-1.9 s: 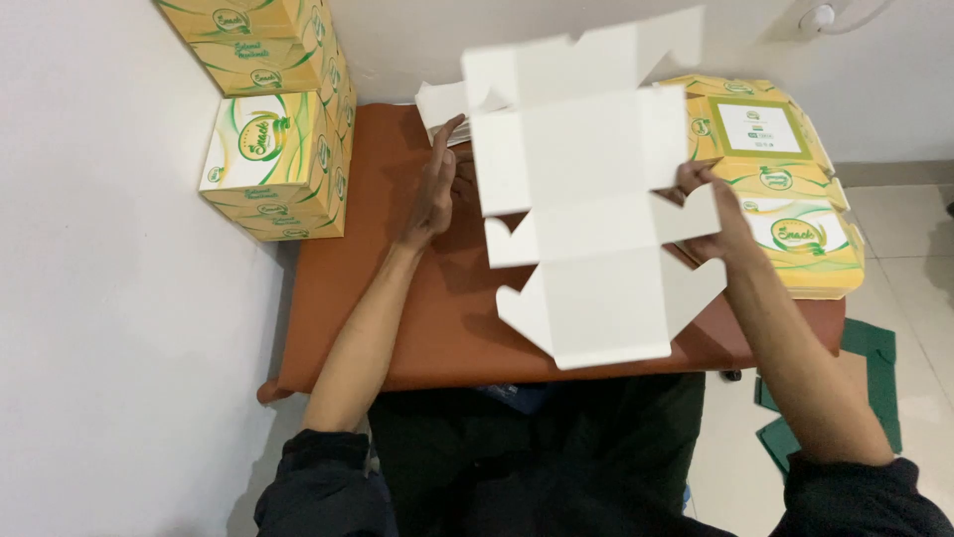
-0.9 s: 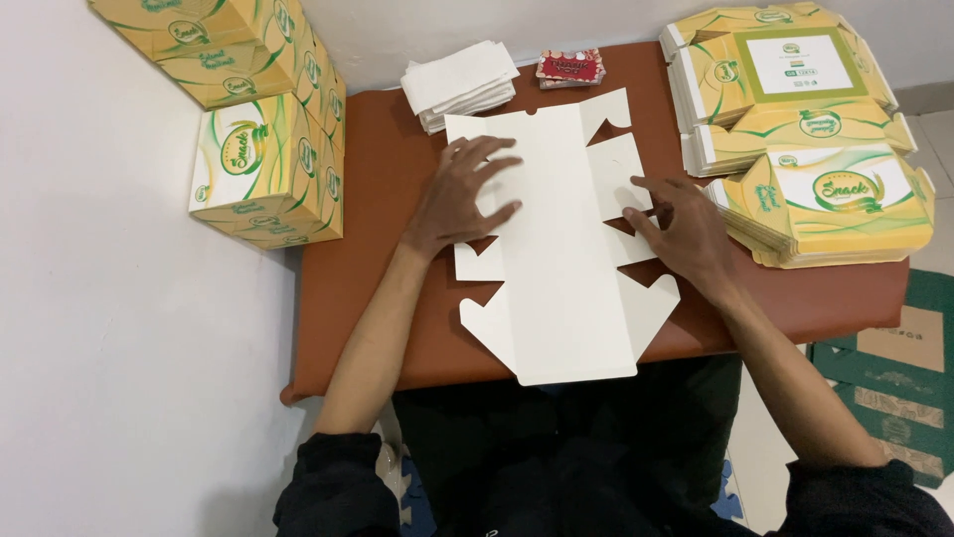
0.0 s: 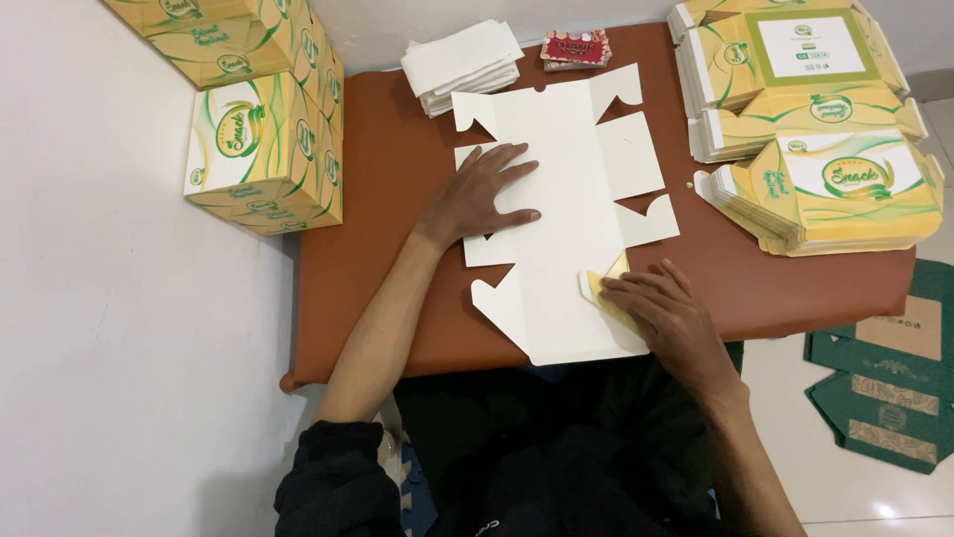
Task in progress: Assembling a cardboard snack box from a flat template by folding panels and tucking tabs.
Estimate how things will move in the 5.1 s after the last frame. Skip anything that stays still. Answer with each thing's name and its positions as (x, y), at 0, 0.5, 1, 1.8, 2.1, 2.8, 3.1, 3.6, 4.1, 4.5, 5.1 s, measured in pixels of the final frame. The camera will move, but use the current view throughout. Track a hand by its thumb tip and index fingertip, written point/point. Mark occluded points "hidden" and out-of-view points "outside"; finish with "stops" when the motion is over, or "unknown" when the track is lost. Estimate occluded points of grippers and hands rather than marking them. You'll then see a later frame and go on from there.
left hand: (539, 217)/(536, 167) (540, 216)/(538, 168) (538, 207)/(533, 162) (606, 348)/(559, 285) (603, 328)/(559, 285) (519, 322)/(503, 256) (553, 340)/(556, 314) (571, 339)/(555, 332) (585, 326)/(583, 281) (582, 328)/(578, 283) (590, 330)/(582, 284)
right hand: (623, 305)/(604, 297) (623, 305)/(613, 301) (624, 316)/(611, 302) (623, 316)/(611, 304) (623, 317)/(610, 305) (640, 317)/(653, 256) (639, 331)/(633, 320) (609, 335)/(633, 314) (594, 317)/(622, 307) (619, 314)/(610, 295) (619, 272)/(656, 211)

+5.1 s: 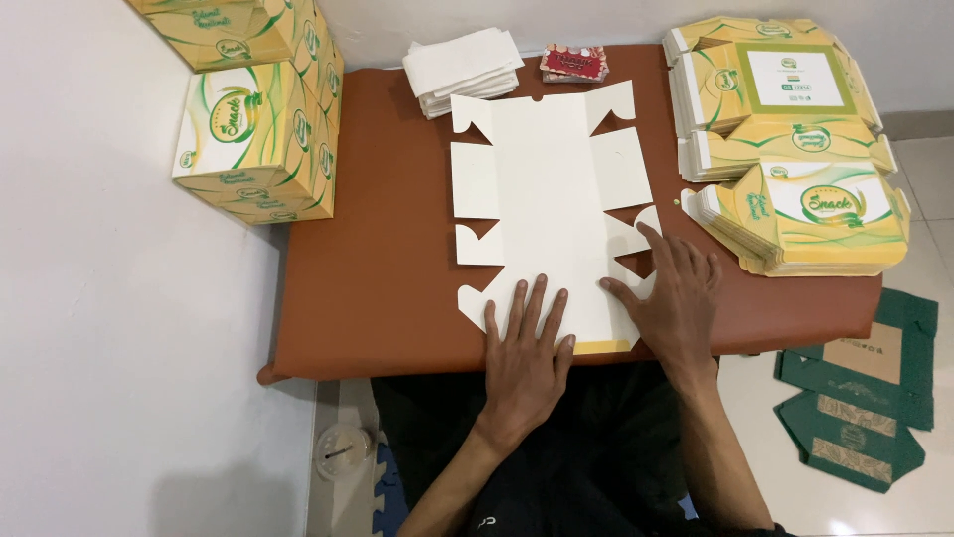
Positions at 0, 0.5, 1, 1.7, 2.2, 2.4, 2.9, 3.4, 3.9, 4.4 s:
yellow and white cardboard snack box template: (553, 219) (549, 219) (554, 221) (556, 220) (555, 219) (554, 219) (556, 220) (556, 220) (555, 231) (569, 295)
left hand: (573, 336)/(568, 291) (577, 341)/(566, 296) (497, 277)/(464, 240) (566, 283)/(544, 247) (558, 279)/(537, 238) (569, 276)/(539, 240) (489, 260)/(483, 237) (542, 398)/(544, 286) (537, 386)/(536, 293) (484, 373)/(527, 360)
right hand: (603, 281)/(642, 224) (583, 271)/(580, 251) (594, 260)/(586, 256) (595, 265)/(559, 252) (595, 266)/(558, 252) (593, 267)/(559, 255) (636, 257)/(647, 227) (617, 372)/(616, 273) (605, 371)/(599, 296) (670, 382)/(638, 381)

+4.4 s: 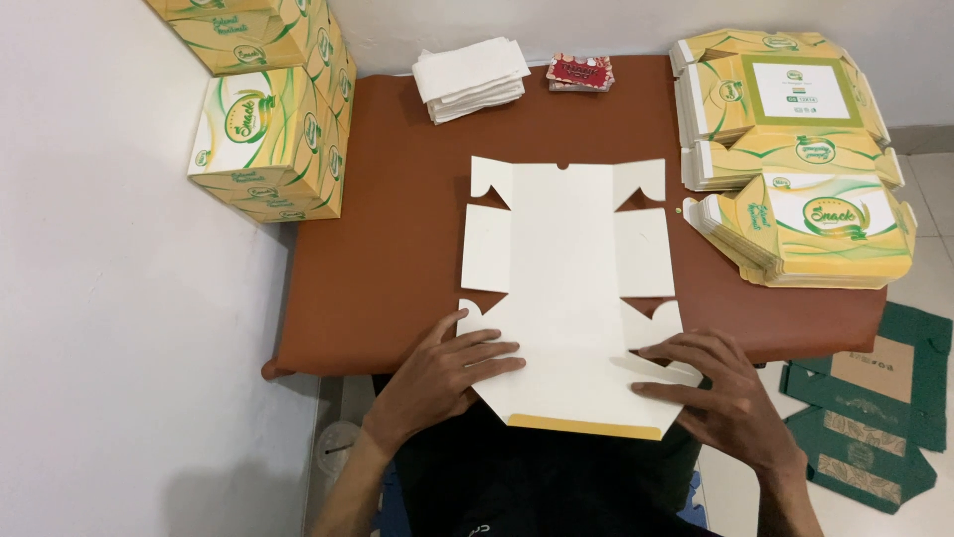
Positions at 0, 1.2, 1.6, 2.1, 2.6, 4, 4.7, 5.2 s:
yellow and white cardboard snack box template: (566, 295) (568, 243) (562, 238) (554, 216) (551, 206) (553, 207) (548, 206) (550, 191)
left hand: (482, 371)/(523, 359) (501, 244)/(488, 199) (500, 235)/(484, 202) (528, 204)/(526, 167) (559, 208)/(542, 154) (572, 258)/(562, 169) (552, 233)/(539, 154) (532, 217)/(518, 128)
right hand: (666, 386)/(633, 383) (612, 210)/(618, 153) (575, 211)/(585, 174) (547, 197)/(561, 152) (550, 191)/(562, 150) (560, 253)/(560, 162) (566, 220)/(581, 141) (575, 214)/(582, 126)

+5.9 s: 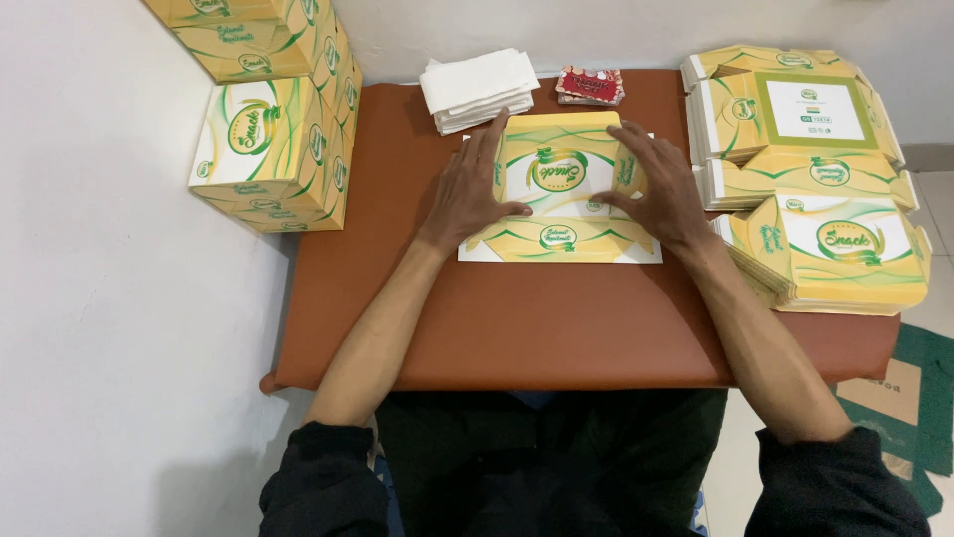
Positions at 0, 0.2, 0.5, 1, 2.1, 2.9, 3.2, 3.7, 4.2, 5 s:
yellow and white cardboard snack box template: (559, 191) (559, 188) (558, 194) (558, 207) (556, 214) (556, 229) (564, 231) (561, 267) (556, 240) (556, 232)
left hand: (536, 214)/(506, 111) (527, 193)/(497, 105) (499, 176)/(479, 213) (522, 207)/(493, 236) (555, 238)/(558, 214) (564, 262)/(529, 215) (574, 290)/(541, 221) (534, 297)/(578, 239) (503, 214)/(522, 190) (514, 172)/(517, 159)
right hand: (594, 198)/(609, 125) (605, 180)/(650, 104) (621, 202)/(631, 207) (609, 215)/(576, 230) (563, 216)/(564, 176) (586, 204)/(609, 216) (584, 203)/(581, 185) (578, 247)/(567, 201) (596, 206)/(604, 185) (614, 169)/(610, 151)

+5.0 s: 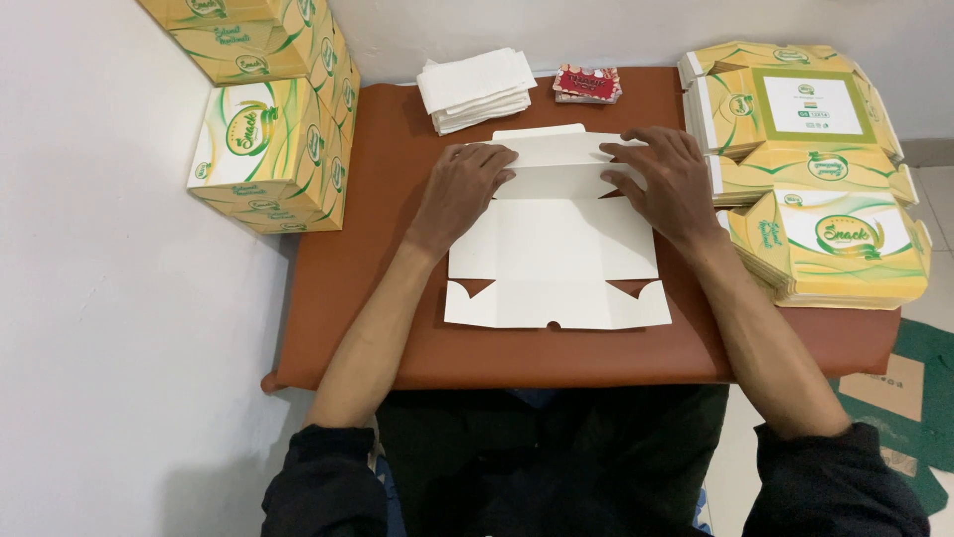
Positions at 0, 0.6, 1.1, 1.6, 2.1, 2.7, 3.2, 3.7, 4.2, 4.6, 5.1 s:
left hand: (512, 173)/(515, 159) (549, 263)/(555, 229) (547, 268)/(559, 231) (549, 273)/(571, 212) (546, 277)/(555, 195) (522, 191)/(504, 209) (507, 170)/(483, 201) (499, 189)/(516, 176) (510, 228)/(504, 223) (516, 233)/(504, 228) (523, 252)/(516, 216)
right hand: (611, 168)/(607, 150) (656, 162)/(664, 157) (625, 279)/(646, 233) (622, 203)/(634, 171) (578, 254)/(570, 230) (593, 268)/(570, 225) (562, 255)/(567, 233) (561, 254)/(566, 236) (554, 224)/(565, 226) (547, 236)/(567, 229) (543, 267)/(538, 215)

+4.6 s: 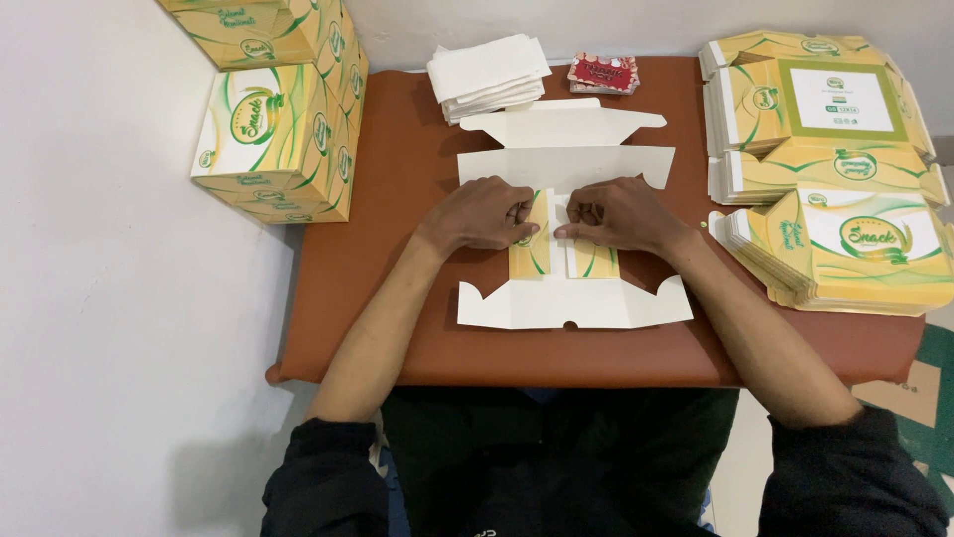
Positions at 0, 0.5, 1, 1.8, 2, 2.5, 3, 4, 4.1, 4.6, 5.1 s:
yellow and white cardboard snack box template: (566, 219) (567, 220) (569, 222) (565, 220) (564, 219) (562, 200) (561, 199) (562, 199) (562, 198) (559, 221) (555, 220)
left hand: (527, 228)/(515, 222) (534, 248)/(527, 209) (527, 210)/(502, 208) (541, 296)/(532, 270) (541, 342)/(537, 274) (531, 251)/(530, 248) (539, 280)/(537, 233) (542, 284)/(549, 238) (551, 279)/(556, 247) (548, 309)/(545, 299) (524, 290)/(546, 293)
right hand: (559, 231)/(580, 224) (554, 264)/(549, 210) (619, 210)/(626, 202) (588, 326)/(577, 259) (598, 353)/(579, 263) (593, 241)/(579, 233) (583, 286)/(590, 249) (647, 260)/(649, 230) (660, 259)/(658, 242) (639, 303)/(619, 284) (593, 317)/(594, 305)

